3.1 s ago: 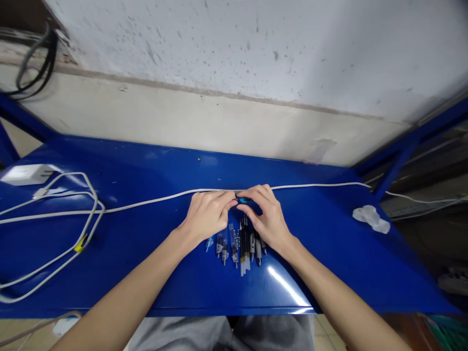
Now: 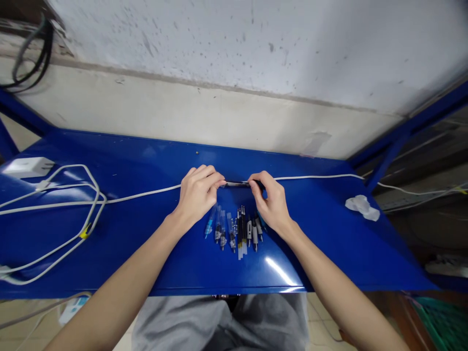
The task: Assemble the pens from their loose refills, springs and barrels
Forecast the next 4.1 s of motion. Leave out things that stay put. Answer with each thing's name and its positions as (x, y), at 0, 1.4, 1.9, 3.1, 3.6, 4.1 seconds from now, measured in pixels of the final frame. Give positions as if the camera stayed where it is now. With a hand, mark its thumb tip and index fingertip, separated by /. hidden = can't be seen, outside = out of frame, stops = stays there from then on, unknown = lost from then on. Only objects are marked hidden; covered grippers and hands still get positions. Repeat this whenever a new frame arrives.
pen barrel with black refill: (231, 183) (230, 179) (229, 177) stops
blue pen grip section: (257, 184) (242, 195) (239, 197) (233, 216) (232, 218) (236, 214)
right hand: (254, 182)/(248, 185) (233, 203)/(226, 204) (238, 203)/(229, 212) (227, 222)/(226, 218) (230, 223)/(229, 219) (231, 218)/(232, 216)

